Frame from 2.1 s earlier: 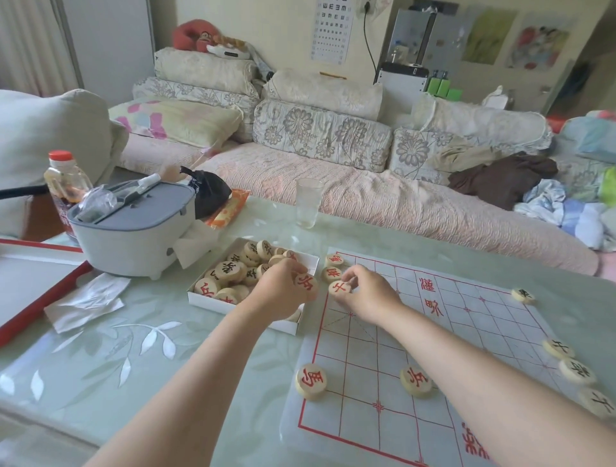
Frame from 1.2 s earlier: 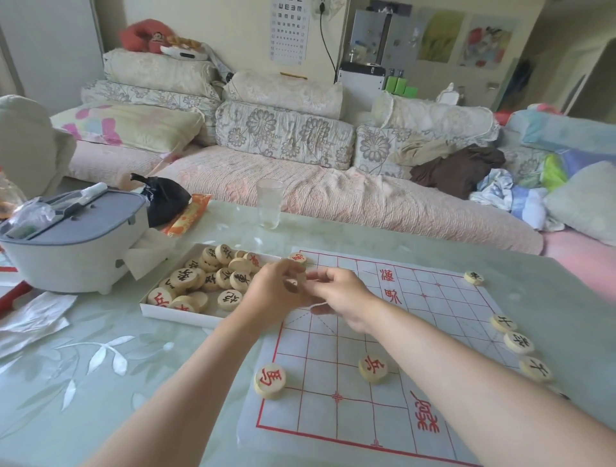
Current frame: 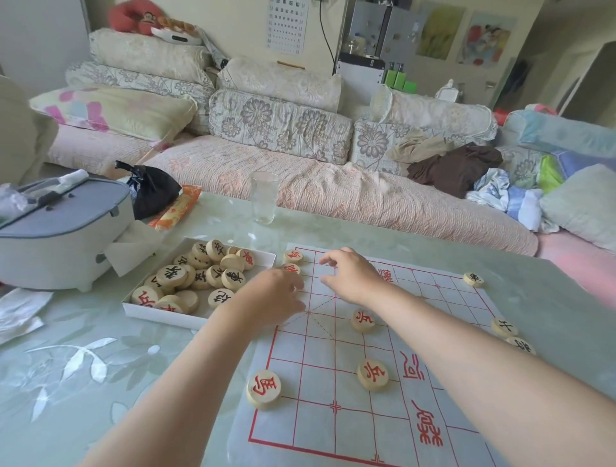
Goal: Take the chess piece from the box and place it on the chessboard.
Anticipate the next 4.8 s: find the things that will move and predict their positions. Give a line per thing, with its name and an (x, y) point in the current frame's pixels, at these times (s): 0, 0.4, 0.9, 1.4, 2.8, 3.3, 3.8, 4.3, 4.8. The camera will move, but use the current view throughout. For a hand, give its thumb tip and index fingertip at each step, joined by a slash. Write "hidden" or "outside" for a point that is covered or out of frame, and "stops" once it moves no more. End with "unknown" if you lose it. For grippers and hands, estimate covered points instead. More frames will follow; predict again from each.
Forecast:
round wooden piece, red 兵 soldier: (145, 298) (145, 298) (145, 298) (145, 298) (378, 328) (396, 346) (405, 361) (386, 461) (385, 456)
round wooden piece, red 車 chariot: (169, 305) (162, 297) (152, 287) (143, 276) (341, 341) (336, 354) (331, 362) (326, 375) (328, 370)
left hand: (305, 303)/(303, 285) (198, 280)/(218, 269) (144, 286)/(167, 278) (130, 266)/(139, 261) (336, 322)/(349, 319) (349, 373)/(347, 355) (348, 381)/(343, 354) (345, 396)/(342, 366) (342, 409)/(342, 361)
right hand: (322, 277)/(320, 261) (230, 281)/(227, 274) (167, 286)/(166, 298) (164, 266)/(168, 274) (400, 332)/(383, 318) (391, 345)/(390, 334) (395, 364)/(405, 354) outside/(386, 459) (346, 378)/(344, 363)

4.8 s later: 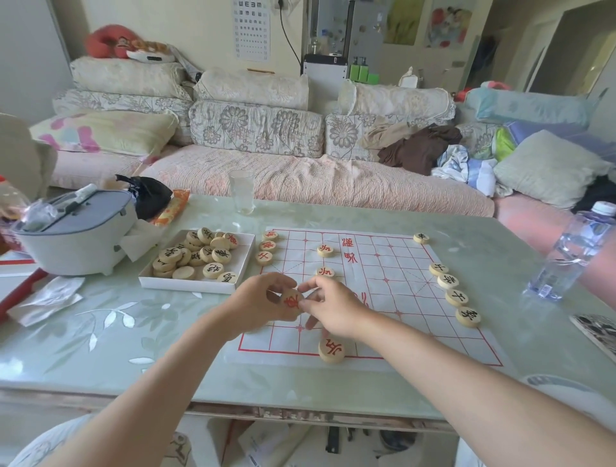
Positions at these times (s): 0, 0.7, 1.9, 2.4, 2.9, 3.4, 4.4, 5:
round wooden piece, red 車 chariot: (291, 300) (246, 335) (241, 343) stops
round wooden piece, red 炮 cannon: (230, 240) (230, 240) (230, 240) (227, 236) (209, 230) (226, 232) (259, 236) (318, 245)
round wooden piece, red 車 chariot: hidden hidden hidden hidden (197, 229) (190, 243) (246, 251) (288, 280)
left hand: (297, 317)/(297, 289) (222, 318)/(234, 315) (191, 261)/(197, 249) (211, 259)/(209, 243) (202, 230)/(196, 220) (179, 238)/(183, 231) (242, 242)/(246, 233) (285, 269)/(291, 265)
right hand: (300, 299)/(299, 292) (241, 344)/(247, 323) (238, 245)/(231, 238) (230, 243)/(225, 231) (203, 237)/(196, 224) (232, 240)/(219, 225) (259, 248)/(258, 233) (317, 251)/(321, 244)

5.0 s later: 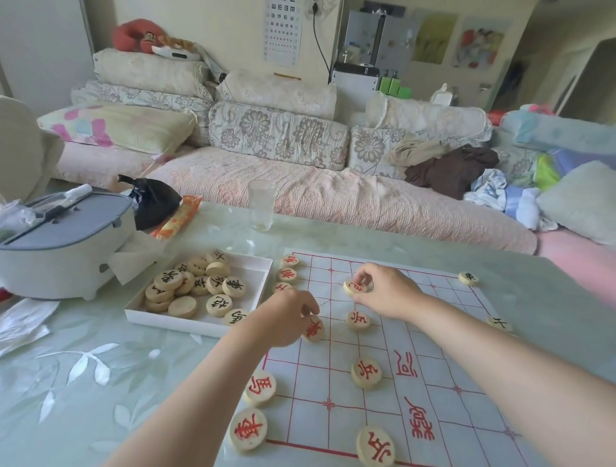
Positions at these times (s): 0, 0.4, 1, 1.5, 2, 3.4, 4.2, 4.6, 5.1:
round wooden piece, red 炮 cannon: (354, 286) (337, 266) (330, 268) stops
round wooden piece, red 車 chariot: (313, 328) (314, 330) (313, 330) (320, 319) (320, 295) hidden (291, 250) stops
round wooden piece, red 兵 soldier: hidden hidden hidden hidden hidden hidden hidden (180, 260) (150, 270)
left hand: (311, 314)/(318, 308) (316, 333)/(316, 307) (313, 340)/(315, 310) (328, 339)/(322, 307) (321, 291)/(312, 291) (234, 269)/(240, 252) (169, 292)/(174, 268) (170, 259)/(171, 242) (139, 269)/(151, 253)
right hand: (351, 292)/(356, 283) (333, 269)/(339, 264) (328, 269)/(327, 270) (326, 312)/(322, 305) (311, 307)/(318, 289) (277, 236)/(269, 238) (178, 291)/(185, 273) (183, 276)/(182, 250) (179, 311)/(167, 302)

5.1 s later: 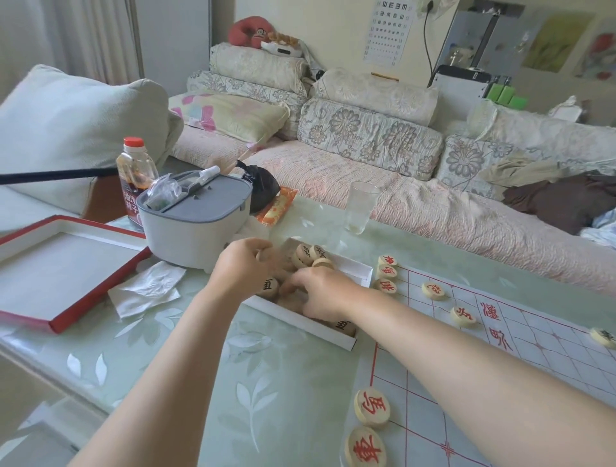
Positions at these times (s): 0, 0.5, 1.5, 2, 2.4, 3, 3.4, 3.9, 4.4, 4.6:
round wooden piece, red 相 elephant: (292, 301) (299, 294) (386, 348) (377, 373) stops
round wooden piece, red 兵 soldier: (269, 257) (282, 268) (358, 297) (375, 312) (427, 333) (471, 306) (460, 282) (457, 284) stops
left hand: (262, 255)/(271, 241) (271, 260)/(285, 249) (358, 285)/(368, 279) (372, 306)/(381, 297) (425, 331)/(424, 318) (435, 338)/(437, 325) (424, 350)/(425, 331) (422, 336)/(421, 322) (336, 280)/(346, 274) (313, 289)/(327, 277)
right hand: (289, 303)/(278, 291) (301, 290)/(293, 280) (393, 365)/(392, 344) (396, 379)/(386, 364) (435, 362)/(445, 340) (467, 307)/(476, 305) (454, 282)/(462, 281) (450, 281)/(443, 275) (352, 278)/(346, 268) (331, 291)/(339, 277)

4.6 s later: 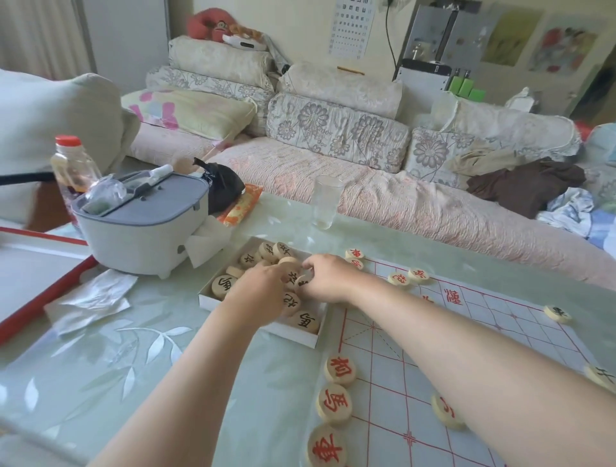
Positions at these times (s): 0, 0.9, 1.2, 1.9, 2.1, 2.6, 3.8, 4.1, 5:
round wooden piece, black 炮 cannon: (290, 301) (287, 303) (297, 294) (503, 359) (562, 381) outside outside stops
round wooden piece, black 車 chariot: (304, 278) (276, 275) (284, 273) (464, 356) (520, 397) (530, 426) outside outside outside
left hand: (274, 288)/(289, 274) (264, 266)/(272, 265) (270, 264)/(277, 258) (466, 336)/(475, 333) (527, 377)/(538, 373) (567, 460)/(554, 419) outside outside outside
right hand: (293, 288)/(302, 274) (279, 307)/(286, 297) (287, 297)/(296, 290) (501, 362)/(506, 352) (566, 389)/(570, 378) outside outside outside outside

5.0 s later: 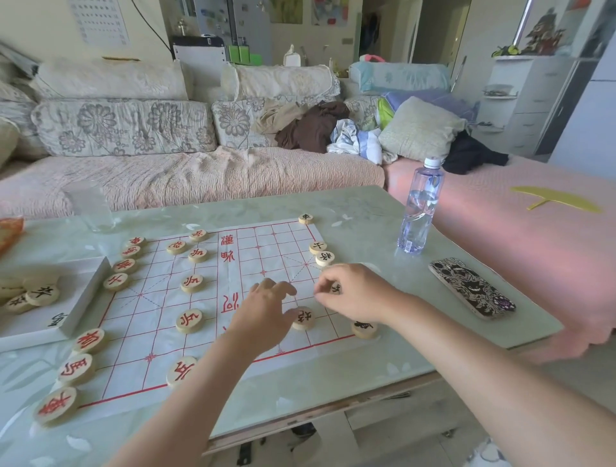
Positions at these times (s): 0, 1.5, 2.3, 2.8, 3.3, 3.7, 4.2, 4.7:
round wooden piece, black 卒 soldier: hidden (16, 292) (0, 306) (38, 279) (199, 257) (269, 261) (269, 295) (266, 303)
round wooden piece, black 卒 soldier: hidden outside outside (18, 292) (162, 282) (246, 287) (247, 297) (242, 291)
left hand: (296, 301)/(296, 285) outside outside (1, 292)/(19, 273) (150, 272)/(162, 265) (236, 277)/(247, 270) (247, 303)/(247, 279) (252, 305)/(244, 278)
right hand: (317, 295)/(318, 297) (16, 305)/(23, 291) outside/(2, 303) (31, 284)/(44, 272) (194, 262)/(201, 252) (263, 266)/(269, 258) (264, 305)/(268, 290) (251, 282)/(250, 281)

